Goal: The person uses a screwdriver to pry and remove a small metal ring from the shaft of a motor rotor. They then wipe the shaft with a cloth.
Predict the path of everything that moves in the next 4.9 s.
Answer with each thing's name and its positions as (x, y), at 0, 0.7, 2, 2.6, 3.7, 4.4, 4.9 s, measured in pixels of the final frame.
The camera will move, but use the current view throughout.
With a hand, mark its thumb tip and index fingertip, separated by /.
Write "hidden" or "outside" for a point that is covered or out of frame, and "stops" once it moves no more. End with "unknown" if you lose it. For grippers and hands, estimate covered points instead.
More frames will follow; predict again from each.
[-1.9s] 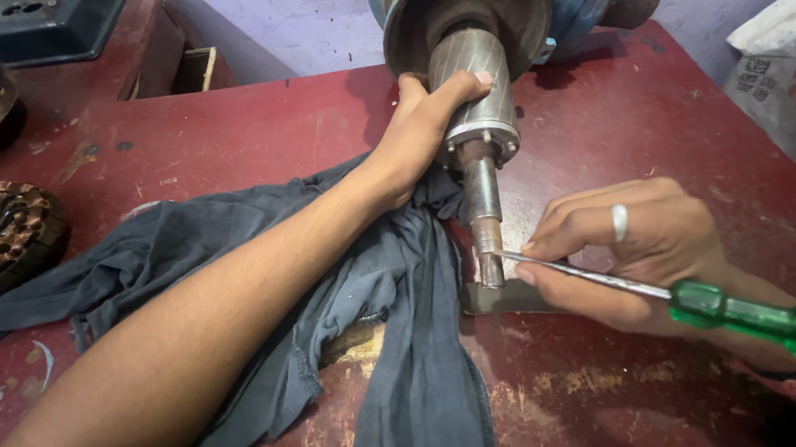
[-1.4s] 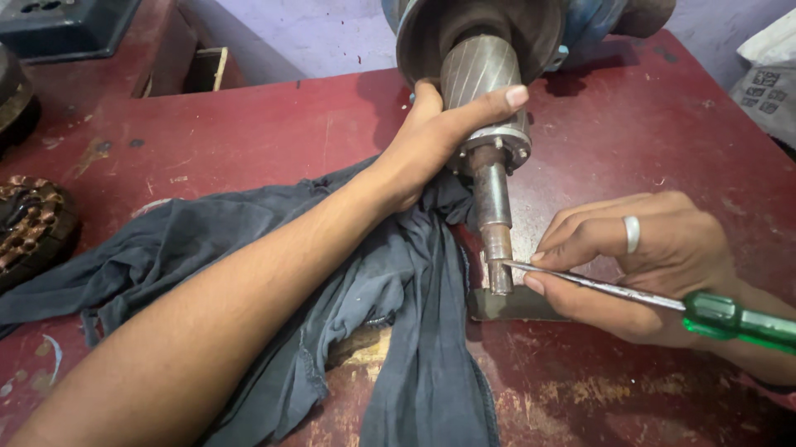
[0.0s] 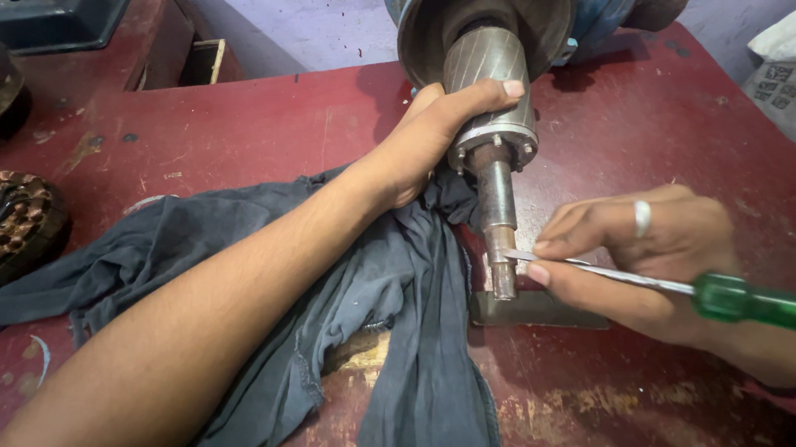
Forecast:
green-handled flat screwdriver: (694, 291) (682, 309) (709, 279) (691, 298) (695, 286) (695, 302) (704, 299)
left hand: (509, 89)/(509, 129) (525, 88)/(499, 117) (504, 81)/(494, 99) (514, 80)/(503, 90) (511, 84)/(500, 80) (497, 72)/(489, 89) (507, 73)/(496, 85)
right hand: (541, 266)/(549, 262) (529, 270)/(550, 279) (547, 267)/(559, 276) stops

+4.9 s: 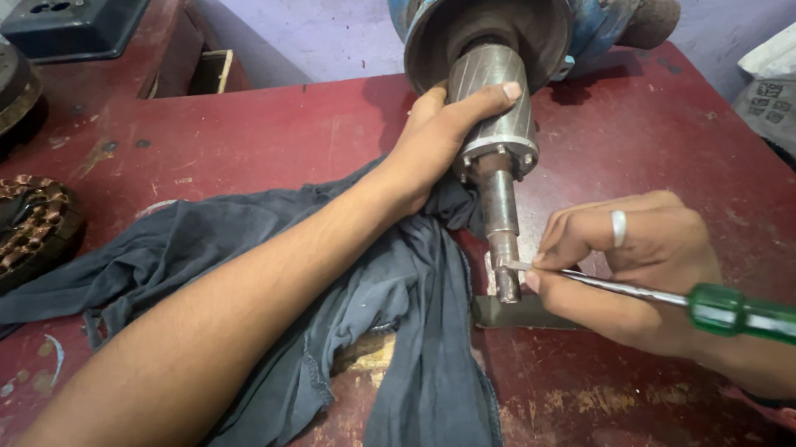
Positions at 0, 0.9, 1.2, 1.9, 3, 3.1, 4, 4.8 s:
green-handled flat screwdriver: (688, 302) (683, 299) (667, 298) (637, 345) (642, 322) (644, 336) (735, 175) (528, 45)
metal motor rotor with shaft: (494, 145) (492, 146) (488, 144) (488, 145) (493, 141) (493, 143) (526, 130) (526, 130)
left hand: (507, 89)/(496, 99) (528, 104)/(514, 106) (507, 103)/(497, 110) (498, 108)/(513, 132) (505, 100)/(482, 113) (506, 99)/(484, 109) (598, 137)/(574, 69) (537, 25)/(546, 42)
right hand: (539, 277)/(552, 284) (543, 274)/(548, 270) (533, 262)/(535, 258) (519, 265)/(543, 270) (537, 254)/(550, 258) (533, 265)/(543, 267) (622, 190)/(615, 174) (696, 77)/(652, 130)

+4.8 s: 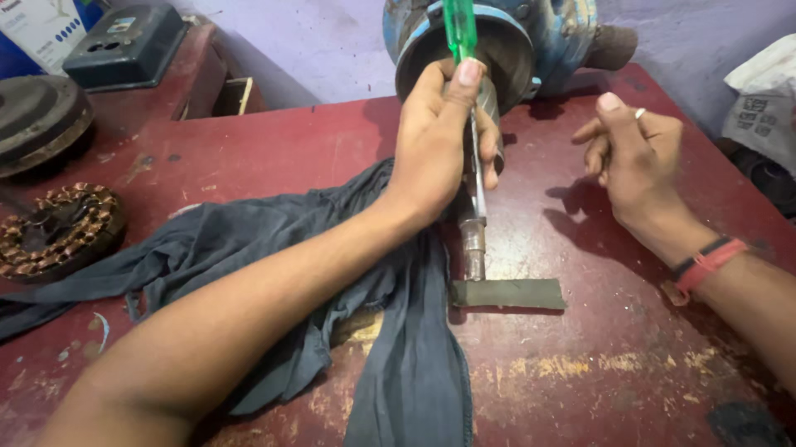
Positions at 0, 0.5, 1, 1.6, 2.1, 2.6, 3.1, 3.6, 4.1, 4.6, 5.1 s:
green-handled flat screwdriver: (468, 77) (481, 125) (408, 136) (435, 144) (440, 132) (441, 132) (432, 125) (448, 130) stops
metal motor rotor with shaft: (485, 139) (485, 139) (485, 139) (472, 137) stops
left hand: (468, 64)/(485, 75) (500, 115)/(509, 103) (418, 128)/(425, 130) (443, 148)/(453, 135) (450, 149)/(455, 156) (464, 162)/(467, 142) (452, 151)/(460, 154) (468, 152)/(474, 162) (469, 152)/(472, 167) (468, 155)/(472, 168) (469, 155)/(474, 162)
right hand: (613, 98)/(589, 140) (637, 57)/(619, 80) (514, 94)/(530, 73) (499, 90)/(457, 120) (478, 101)/(445, 134) (477, 105)/(450, 155) (481, 104)/(450, 142) (475, 107)/(454, 150) (481, 105)/(449, 140) (476, 109)/(449, 145) (481, 103)/(456, 130)

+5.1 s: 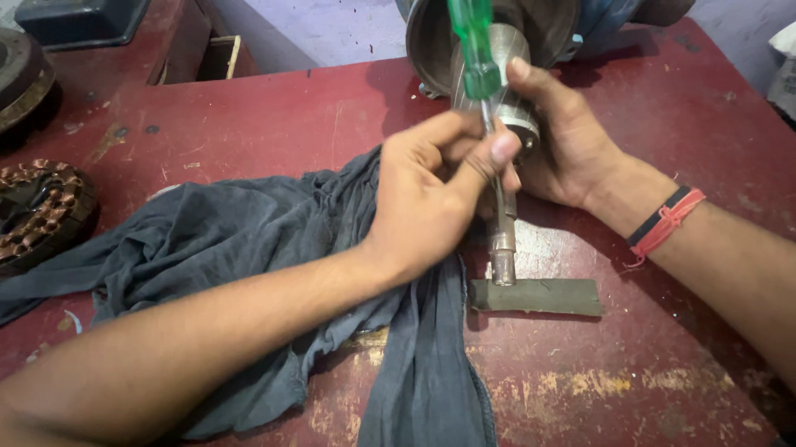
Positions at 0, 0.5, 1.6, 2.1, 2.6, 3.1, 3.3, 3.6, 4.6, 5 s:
green-handled flat screwdriver: (484, 99) (479, 95) (490, 107) (485, 102) (481, 103) (517, 150) (483, 111) (503, 129) (467, 90) (459, 87)
left hand: (510, 136)/(514, 144) (507, 136)/(513, 144) (512, 146)/(513, 150) (510, 142)/(514, 141) (514, 143)/(514, 142) (533, 169)/(528, 169) (509, 151)/(507, 158) (520, 158)/(519, 161) (495, 130)/(500, 132) (497, 125)/(505, 130)
right hand: (520, 68)/(486, 101) (518, 70)/(475, 105) (519, 74)/(491, 121) (519, 74)/(495, 118) (519, 73)/(499, 125) (522, 67)/(499, 108) (521, 71)/(497, 130) (527, 68)/(499, 135) (521, 58)/(479, 113) (518, 69)/(477, 105)

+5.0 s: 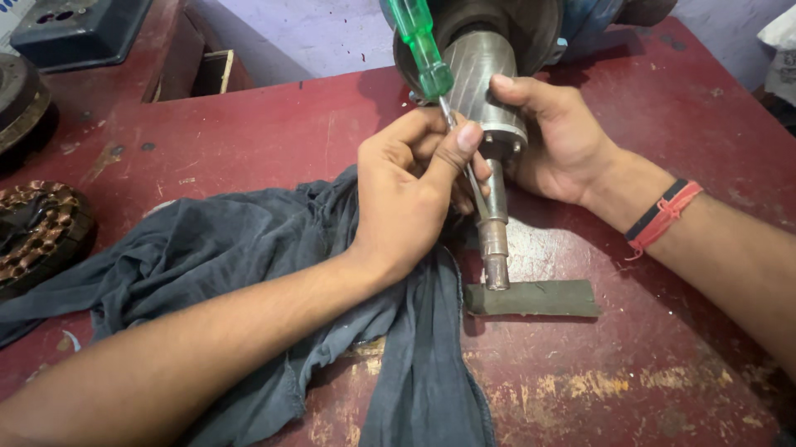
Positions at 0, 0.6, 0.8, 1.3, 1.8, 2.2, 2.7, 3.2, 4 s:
green-handled flat screwdriver: (442, 98) (458, 108) (468, 118) (450, 98) (467, 119) (448, 101) (465, 120) (452, 111) (442, 98)
left hand: (481, 135)/(489, 139) (488, 145)/(493, 147) (494, 149)/(497, 149) (481, 145)/(488, 147) (493, 144)/(498, 152) (480, 142)/(487, 145) (489, 147)/(494, 152) (483, 143)/(490, 146) (477, 141)/(488, 147)

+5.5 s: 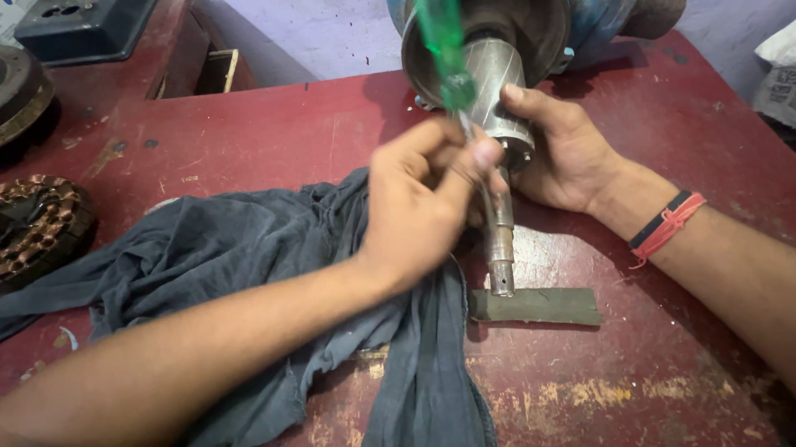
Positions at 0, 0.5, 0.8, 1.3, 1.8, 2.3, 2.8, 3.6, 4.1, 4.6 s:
green-handled flat screwdriver: (461, 112) (475, 126) (478, 132) (461, 116) (473, 129) (455, 116) (478, 133) (452, 113) (469, 130) (460, 125)
left hand: (492, 153)/(498, 155) (494, 152)/(501, 158) (504, 149)/(509, 154) (489, 152)/(498, 152) (499, 160)/(500, 168) (483, 152)/(491, 160) (502, 163)/(505, 172) (476, 155)/(482, 158) (495, 152)/(499, 162) (485, 151)/(492, 157)

